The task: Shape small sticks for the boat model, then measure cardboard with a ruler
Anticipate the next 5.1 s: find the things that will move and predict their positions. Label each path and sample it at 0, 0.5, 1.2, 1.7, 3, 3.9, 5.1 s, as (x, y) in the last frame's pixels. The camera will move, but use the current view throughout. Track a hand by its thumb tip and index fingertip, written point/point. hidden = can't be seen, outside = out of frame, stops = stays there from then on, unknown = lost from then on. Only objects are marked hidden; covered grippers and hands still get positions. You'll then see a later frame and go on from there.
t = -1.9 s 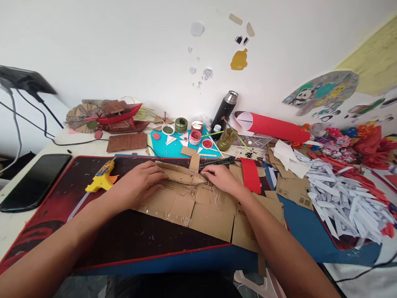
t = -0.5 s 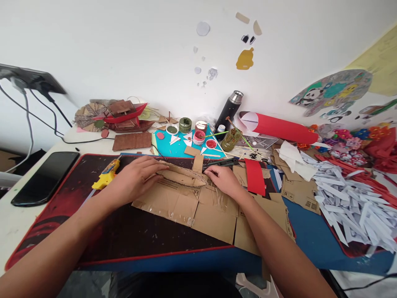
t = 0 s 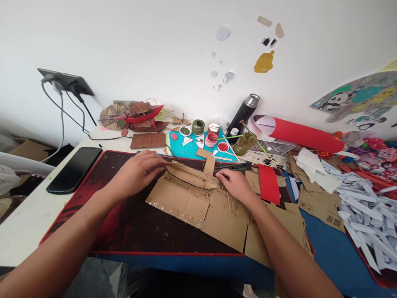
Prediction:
left hand: (164, 167)/(168, 165) (166, 168)/(172, 168) (177, 176)/(181, 180) (178, 177)/(182, 180) (175, 180)/(180, 178) (175, 179)/(179, 178) (171, 177)/(177, 175)
right hand: (218, 174)/(214, 177) (218, 174)/(215, 177) (217, 174)/(214, 177) (217, 174)/(214, 177) (268, 184)/(265, 188) (266, 206)/(269, 205) (263, 194)/(265, 200)

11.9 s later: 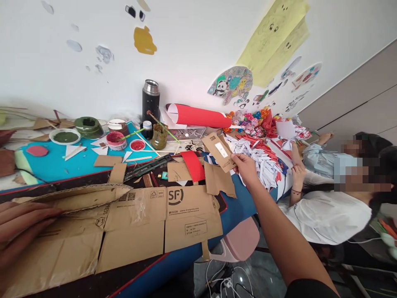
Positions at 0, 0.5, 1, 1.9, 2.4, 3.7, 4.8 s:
rectangular cardboard piece with white label: (220, 151) (191, 162) (97, 198) (67, 178) (63, 193) (88, 197) (90, 196)
right hand: (231, 154)/(230, 159) (209, 165)/(207, 166) (140, 196)/(134, 194) (142, 177)/(144, 184) (136, 185)/(135, 181) (131, 188)/(131, 184) (131, 186)/(128, 188)

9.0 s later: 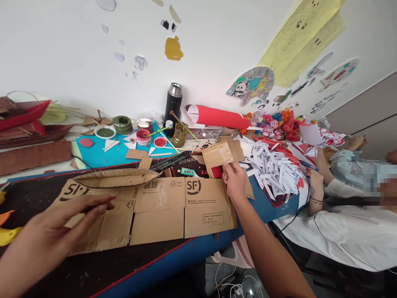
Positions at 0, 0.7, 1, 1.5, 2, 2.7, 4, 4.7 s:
cardboard boat hull: (115, 178) (115, 178) (115, 178) (115, 178) (115, 178) (115, 179) (147, 166) (124, 186)
large flattened SF cardboard box: (148, 211) (148, 211) (148, 211) (148, 211) (148, 211) (148, 211) (148, 211) (155, 217)
L-shaped cardboard offcut: (218, 154) (231, 148) (245, 137) (251, 139) (231, 151) stops
left hand: (101, 211)/(109, 197) (150, 238)/(164, 225) (150, 235)/(163, 228) (152, 238)/(164, 231) (157, 238)/(168, 227) (115, 245)/(124, 228) (79, 212)/(84, 196) (78, 190)/(80, 178)
right hand: (224, 162)/(226, 170) (239, 154)/(243, 165) (251, 143)/(256, 155) (254, 145)/(257, 153) (231, 157)/(229, 160) (153, 184)/(149, 177) (178, 185)/(174, 183) (164, 197)/(157, 196)

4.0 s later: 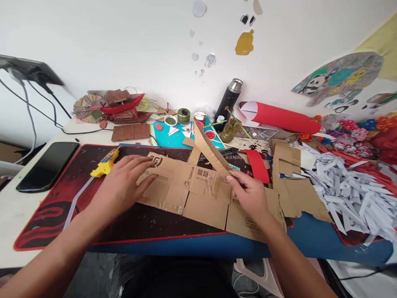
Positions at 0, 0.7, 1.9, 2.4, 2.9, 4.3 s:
cardboard boat hull: (211, 151) (190, 163) (270, 144) (258, 148) (238, 156) (245, 149)
large flattened SF cardboard box: (202, 197) (202, 198) (197, 198) (180, 193) (165, 188) (162, 184)
left hand: (157, 175)/(158, 164) (153, 159)/(153, 152) (169, 157)/(158, 159) unknown
right hand: (228, 177)/(223, 174) (214, 184)/(207, 181) (267, 177)/(264, 177) (258, 179)/(254, 176) (245, 183)/(241, 182) (250, 174)/(246, 172)

